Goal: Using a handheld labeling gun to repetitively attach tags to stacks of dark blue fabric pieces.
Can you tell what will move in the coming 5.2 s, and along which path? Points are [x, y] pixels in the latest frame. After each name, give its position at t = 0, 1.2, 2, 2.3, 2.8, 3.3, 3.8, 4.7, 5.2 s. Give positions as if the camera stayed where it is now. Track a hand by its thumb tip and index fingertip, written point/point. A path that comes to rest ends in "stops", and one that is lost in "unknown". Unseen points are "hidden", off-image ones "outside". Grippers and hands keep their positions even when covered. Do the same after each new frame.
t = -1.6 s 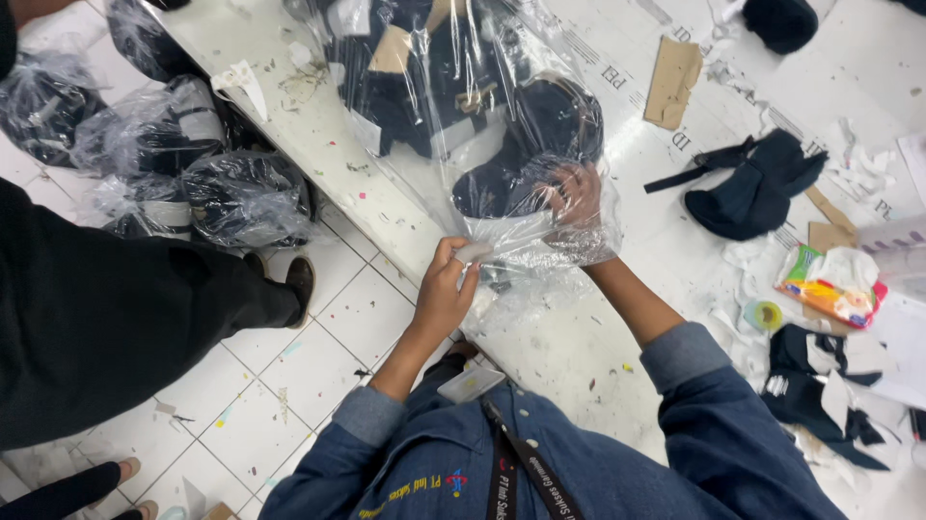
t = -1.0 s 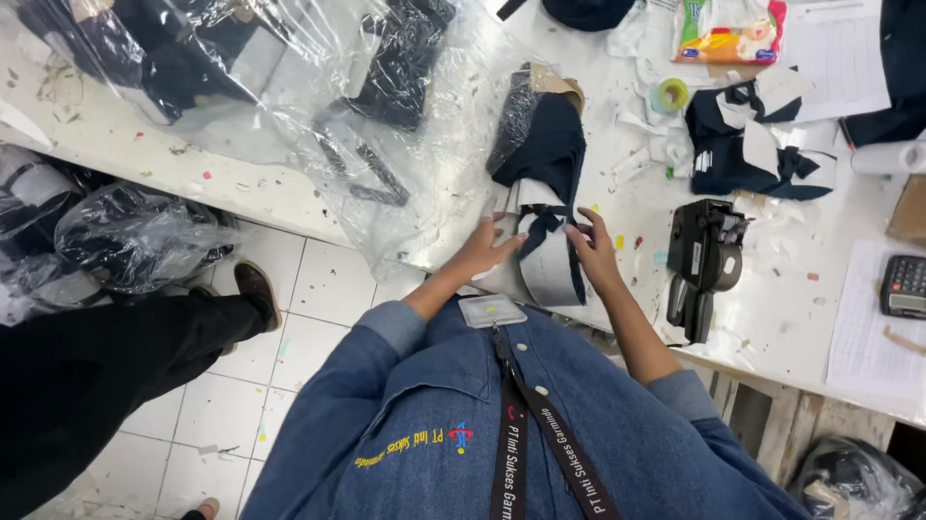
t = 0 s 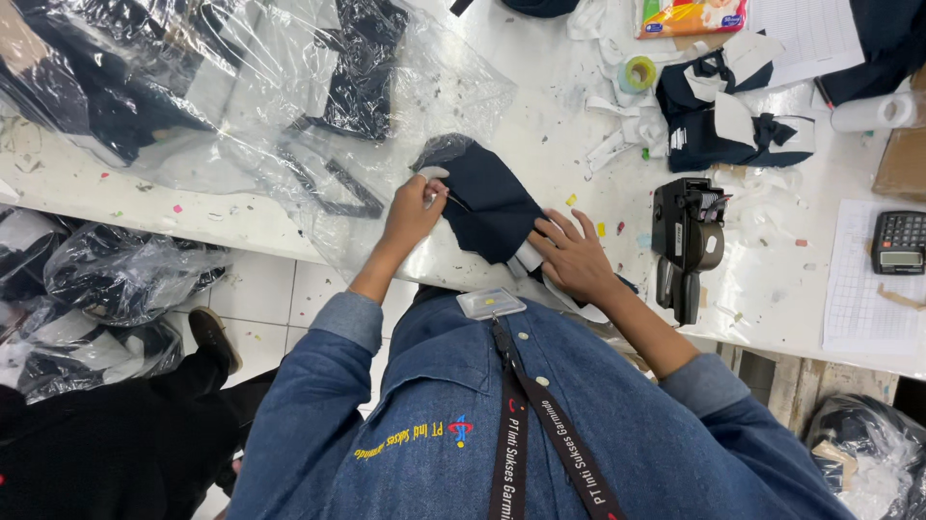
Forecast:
bundle of dark blue fabric pieces: [503, 220] [525, 229] [539, 251] [532, 229] [529, 225] [530, 228] [504, 209] [519, 217] [483, 210]
left hand: [453, 193]/[440, 200] [494, 196]/[459, 173] [549, 291]/[595, 257] [552, 267]/[597, 228] [560, 258]/[548, 254] [596, 310]/[623, 262] [473, 172]/[462, 171] [573, 289]/[581, 245] [530, 281]/[540, 232]
right hand: [548, 261]/[526, 242] [569, 300]/[594, 269] [589, 336]/[644, 282] [569, 302]/[601, 255] [585, 283]/[592, 284] [654, 260]/[628, 258] [584, 247]/[592, 213] [618, 283]/[637, 258] [577, 257]/[574, 236]

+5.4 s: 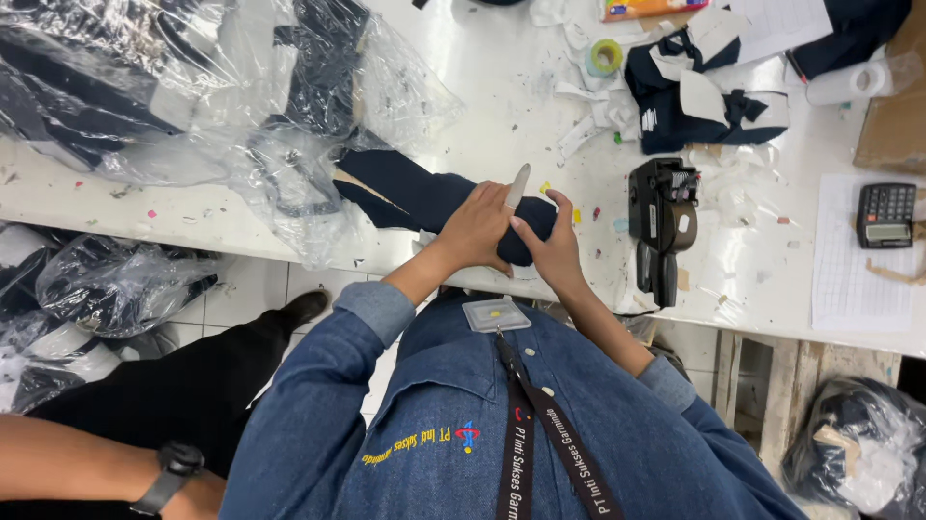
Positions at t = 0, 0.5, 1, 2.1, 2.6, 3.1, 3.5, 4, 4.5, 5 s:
bundle of dark blue fabric pieces: [446, 202] [465, 216] [483, 221] [486, 230] [489, 218] [474, 212] [468, 209] [466, 211] [464, 209] [479, 215]
black handheld labeling gun: [663, 224] [663, 224] [663, 224] [662, 215] [667, 210] [666, 214] [633, 260] [607, 296] [614, 307] [683, 341]
left hand: [512, 280]/[519, 202] [403, 174]/[362, 178] [382, 154]/[356, 164] [512, 253]/[507, 246] [521, 234]/[520, 210] [556, 304]/[546, 248] [532, 247]/[517, 246] [540, 256]/[522, 254] [540, 246]/[528, 246] [658, 380]/[691, 268]
right hand: [513, 227]/[551, 199] [554, 246]/[564, 231] [558, 267]/[567, 254] [635, 246]/[643, 259] [685, 229]/[695, 229] [637, 246]/[645, 259] [624, 331]/[624, 311] [627, 350]/[627, 326] [634, 365]/[637, 340] [731, 335]/[725, 268]

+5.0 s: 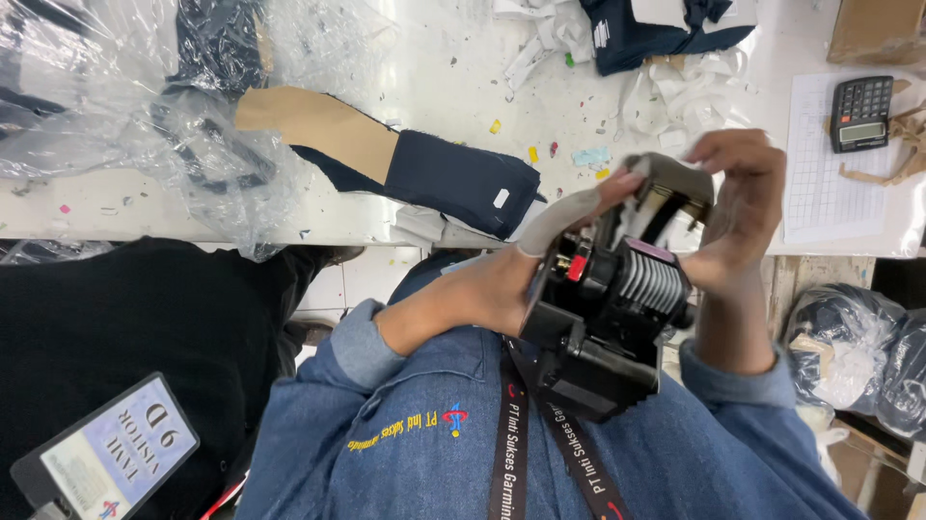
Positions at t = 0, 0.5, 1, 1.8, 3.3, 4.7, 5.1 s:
black handheld labeling gun: [615, 289] [579, 235] [558, 236] [549, 231] [614, 192] [594, 163] [587, 149]
left hand: [586, 336]/[611, 204] [563, 275]/[553, 210] [557, 282]/[537, 187] [552, 302]/[520, 210] [547, 272]/[554, 139] [505, 182]/[509, 164] [482, 196]/[475, 200]
right hand: [674, 274]/[668, 198] [650, 249]/[628, 259] [635, 243]/[611, 242] [644, 264]/[608, 250] [630, 247]/[684, 210] [560, 199]/[612, 180] [576, 210]/[607, 194]

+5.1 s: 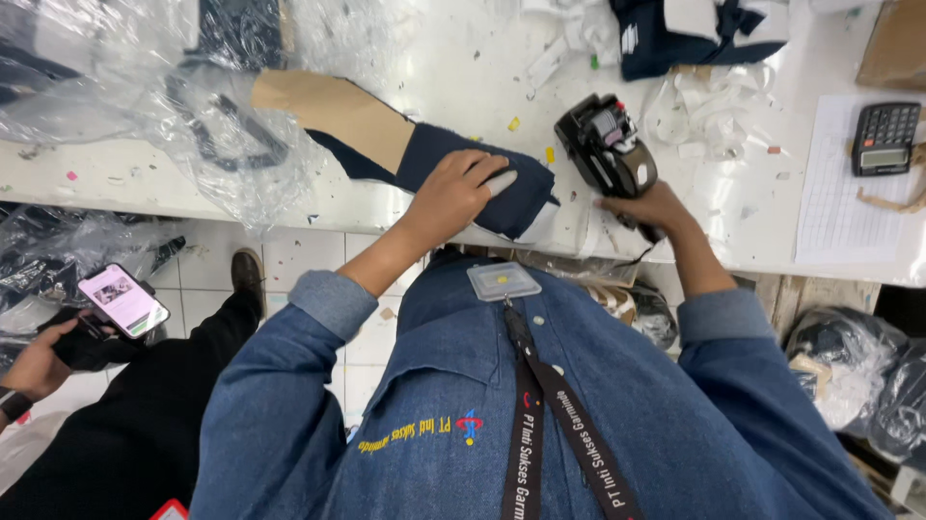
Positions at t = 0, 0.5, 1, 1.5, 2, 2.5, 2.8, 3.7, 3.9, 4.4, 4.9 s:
bundle of dark blue fabric pieces: [405, 152] [404, 148] [405, 142] [400, 148] [398, 151] [399, 151] [394, 155] [394, 153] [391, 159] stops
black handheld labeling gun: [608, 152] [593, 243] [572, 248] [589, 247] [589, 247] [581, 233] [595, 240] [583, 229] [600, 236] [607, 242] [583, 224]
left hand: [500, 193]/[492, 197] [492, 194]/[480, 193] [476, 191]/[471, 198] [483, 194]/[475, 198] [474, 190]/[473, 201] [478, 193]/[477, 202] [476, 192]/[477, 200] [475, 192]/[482, 197] [479, 194]/[486, 198] [478, 195]/[485, 196] [468, 193]/[501, 188]
right hand: [592, 214]/[624, 200] [593, 281]/[601, 276] [601, 282]/[598, 269] [598, 275]/[605, 278] [602, 294]/[614, 285] [601, 288]/[606, 268] [593, 276]/[601, 271] [586, 273]/[593, 261] [597, 283]/[603, 262] [612, 287]/[619, 267] [605, 271]/[604, 257]

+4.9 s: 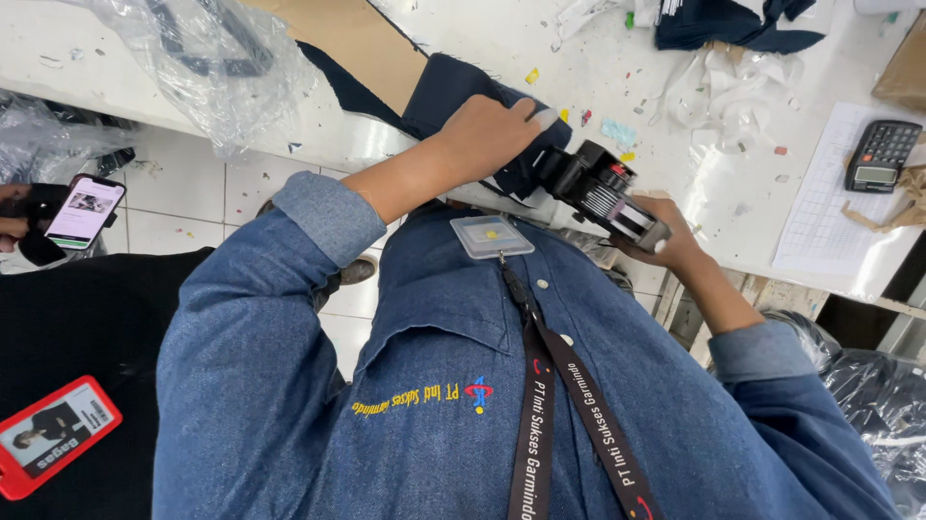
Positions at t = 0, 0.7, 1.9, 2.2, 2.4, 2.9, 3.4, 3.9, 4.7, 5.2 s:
black handheld labeling gun: [600, 194] [628, 211] [645, 197] [644, 164] [631, 175] [638, 190] [588, 219] [589, 210] [605, 211] [613, 219]
left hand: [486, 138]/[525, 138] [492, 139]/[513, 151] [227, 7]/outside [479, 199]/[537, 105] [478, 183]/[488, 157] [538, 183]/[535, 144] [518, 158]/[507, 159] [506, 157]/[507, 159] [514, 151]/[515, 154] [506, 157]/[513, 156]
right hand: [614, 247]/[616, 232] [629, 249]/[638, 240] [654, 253]/[655, 231] [640, 224]/[665, 189] [619, 234]/[641, 206] [613, 250]/[624, 228] [602, 268]/[609, 251] [597, 262]/[602, 248] [602, 260]/[608, 240] [614, 264]/[623, 247]

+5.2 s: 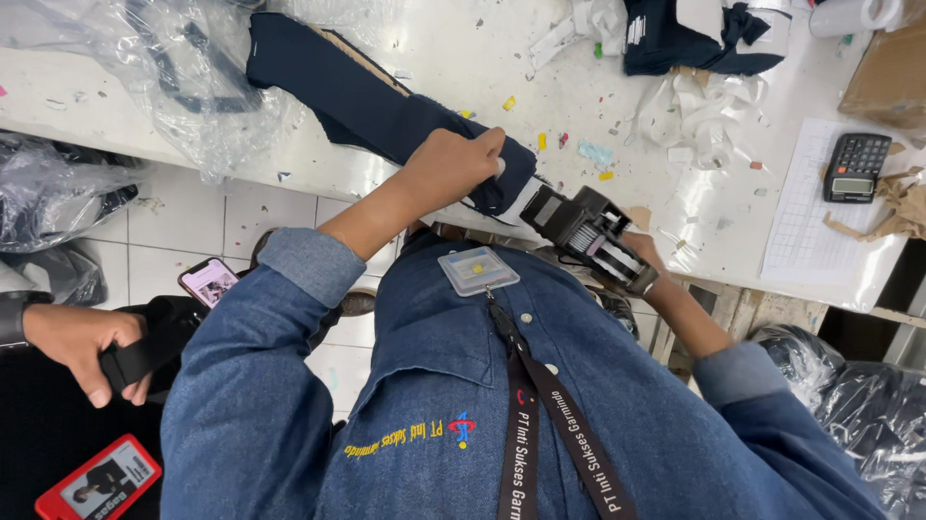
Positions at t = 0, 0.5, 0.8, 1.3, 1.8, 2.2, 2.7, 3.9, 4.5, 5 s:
bundle of dark blue fabric pieces: [391, 116] [387, 123] [388, 121] [390, 123] [388, 123] [387, 118] [390, 123] [384, 126] [384, 128] [392, 141]
black handheld labeling gun: [586, 235] [580, 231] [589, 230] [590, 224] [592, 225] [579, 222] [573, 222] [578, 225] [579, 223] [593, 228]
left hand: [473, 179]/[480, 178] [474, 173]/[481, 176] [472, 179]/[482, 182] [442, 117]/[438, 100] [487, 165]/[489, 182] [483, 160]/[505, 170] [478, 155]/[479, 174] [474, 161]/[477, 182] [480, 153]/[482, 180] [447, 129]/[446, 112]
right hand: [590, 279]/[598, 261] [587, 271]/[598, 265] [603, 279]/[609, 265] [606, 283]/[608, 265] [586, 259]/[597, 259] [587, 267]/[593, 256] [582, 267]/[582, 254] [581, 262]/[581, 236] [592, 272]/[591, 255] [604, 280]/[604, 264]

